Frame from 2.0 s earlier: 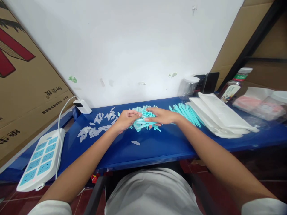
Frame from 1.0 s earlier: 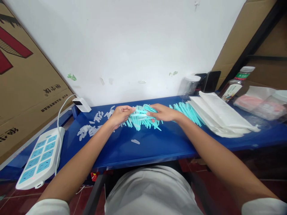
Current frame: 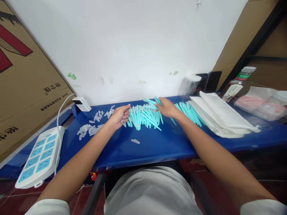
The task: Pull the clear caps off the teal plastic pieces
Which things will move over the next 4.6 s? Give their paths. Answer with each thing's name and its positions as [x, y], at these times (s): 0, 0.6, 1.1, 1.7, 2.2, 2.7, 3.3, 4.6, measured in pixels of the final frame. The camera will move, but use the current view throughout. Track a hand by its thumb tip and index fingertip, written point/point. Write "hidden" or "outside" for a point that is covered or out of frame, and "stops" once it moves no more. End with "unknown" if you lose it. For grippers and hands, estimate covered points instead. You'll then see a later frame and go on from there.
bunch of teal plastic pieces: [155, 104] [158, 105] [159, 105] [159, 106] [154, 106] [150, 108] [149, 109] [147, 110]
clear plastic cap: [135, 141] [135, 141] [135, 141] [135, 141] [135, 141] [135, 141] [139, 120] [139, 111]
left hand: [132, 105]/[131, 108] [133, 105]/[131, 109] [133, 105]/[132, 109] [134, 105]/[132, 109] [135, 106]/[133, 109] [141, 127]/[139, 125] [142, 123]/[140, 125] [138, 109]/[138, 113]
right hand: [156, 104]/[155, 105] [157, 107]/[158, 110] [158, 106]/[160, 114] [154, 106]/[160, 116] [147, 106]/[155, 112] [145, 109]/[152, 114] [145, 110]/[152, 116] [145, 112]/[152, 117]

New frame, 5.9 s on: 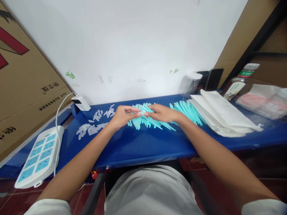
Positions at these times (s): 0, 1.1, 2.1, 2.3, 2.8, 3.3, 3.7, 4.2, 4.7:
left hand: [142, 116]/[140, 111] [139, 111]/[136, 109] [140, 128]/[137, 126] [138, 116]/[135, 116] [135, 105]/[135, 107] [136, 106]/[136, 109] [135, 105]/[136, 109] [141, 110]/[139, 111] [141, 111]/[139, 112]
right hand: [143, 114]/[151, 117] [145, 107]/[153, 110] [146, 106]/[153, 108] [145, 107]/[153, 109] [145, 110]/[154, 110] [144, 110]/[153, 109] [144, 109]/[153, 109] [143, 109]/[151, 111] [142, 108]/[149, 111]

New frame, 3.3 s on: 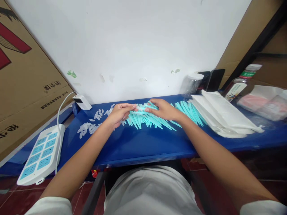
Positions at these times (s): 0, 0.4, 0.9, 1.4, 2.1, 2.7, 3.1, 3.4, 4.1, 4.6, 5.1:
bunch of teal plastic pieces: [147, 108] [147, 108] [145, 109] [144, 110] [150, 106] [148, 106] [147, 111] [146, 111] [145, 112] [145, 113] [143, 119]
left hand: [137, 106]/[137, 109] [136, 105]/[137, 109] [142, 110]/[140, 111] [142, 112]/[140, 112] [132, 121]/[129, 119] [134, 124]/[128, 123] [134, 107]/[132, 111] [136, 106]/[136, 108] [138, 110]/[138, 109] [139, 112]/[138, 110] [142, 121]/[141, 117]
right hand: [145, 110]/[154, 109] [145, 110]/[154, 109] [144, 109]/[152, 111] [143, 108]/[150, 111] [148, 104]/[156, 107] [147, 105]/[155, 108] [147, 109]/[153, 111] [146, 110]/[152, 113] [145, 113]/[151, 115] [145, 113]/[151, 115] [142, 119]/[141, 114]

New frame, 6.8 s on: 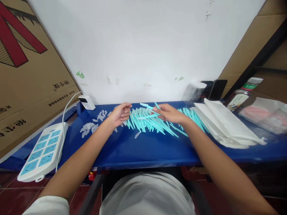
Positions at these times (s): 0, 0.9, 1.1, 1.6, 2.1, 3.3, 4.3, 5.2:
bunch of teal plastic pieces: [152, 112] [152, 114] [149, 123] [152, 127] [152, 127] [150, 128] [151, 113] [141, 109]
clear plastic cap: [137, 135] [143, 133] [139, 116] [142, 116] [144, 117] [147, 120] hidden hidden
left hand: [132, 104]/[130, 108] [141, 137]/[140, 136] [140, 117]/[139, 117] [144, 115]/[144, 114] [145, 118]/[143, 116] [149, 121]/[148, 118] [133, 99]/[133, 100] [148, 113]/[149, 116]
right hand: [151, 107]/[153, 116] [151, 112]/[152, 120] [151, 119]/[151, 127] [151, 124]/[152, 132] [150, 125]/[152, 133] [147, 127]/[145, 126] [151, 110]/[149, 117] [144, 113]/[140, 113]

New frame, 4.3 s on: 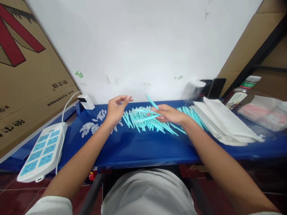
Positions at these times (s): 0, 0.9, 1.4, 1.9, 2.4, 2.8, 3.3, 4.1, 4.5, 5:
bunch of teal plastic pieces: [152, 112] [141, 108] [144, 113] [151, 111] [156, 110] hidden hidden hidden hidden hidden
teal plastic piece: [182, 130] [182, 130] [182, 130] [182, 130] [184, 131] [184, 131] [185, 132] [150, 109] [141, 119] [153, 109]
left hand: [133, 99]/[133, 100] [148, 112]/[149, 115] [148, 116]/[144, 120] [142, 111]/[143, 114] [142, 109]/[141, 116] [149, 121]/[143, 126] [144, 114]/[142, 118] [129, 104]/[129, 106] [133, 105]/[133, 108] [135, 102]/[135, 108]
right hand: [152, 109]/[149, 116] [144, 112]/[140, 112] [140, 123]/[140, 116] unknown

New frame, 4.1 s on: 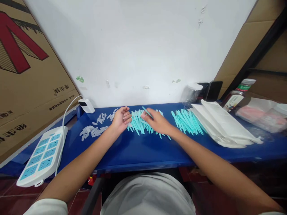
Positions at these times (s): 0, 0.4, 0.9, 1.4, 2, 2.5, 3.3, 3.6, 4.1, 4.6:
teal plastic piece: [148, 112] [140, 121] [151, 112] [150, 110] [150, 115] [149, 116] [148, 118] [157, 109] [168, 121] [168, 121]
left hand: [128, 108]/[128, 109] [132, 108]/[132, 111] [133, 106]/[134, 111] [141, 111]/[140, 114] [141, 114]/[143, 114] [143, 117]/[141, 116] [144, 118]/[142, 117] [141, 130]/[137, 129] [138, 140]/[138, 137] [142, 137]/[135, 137]
right hand: [143, 114]/[145, 117] [131, 128]/[138, 134] [141, 116]/[143, 118] [147, 109]/[145, 116] [149, 116]/[152, 121] [149, 115]/[150, 117] [147, 119]/[148, 119] [155, 108]/[159, 113] [176, 115]/[185, 112] [181, 118]/[182, 117]

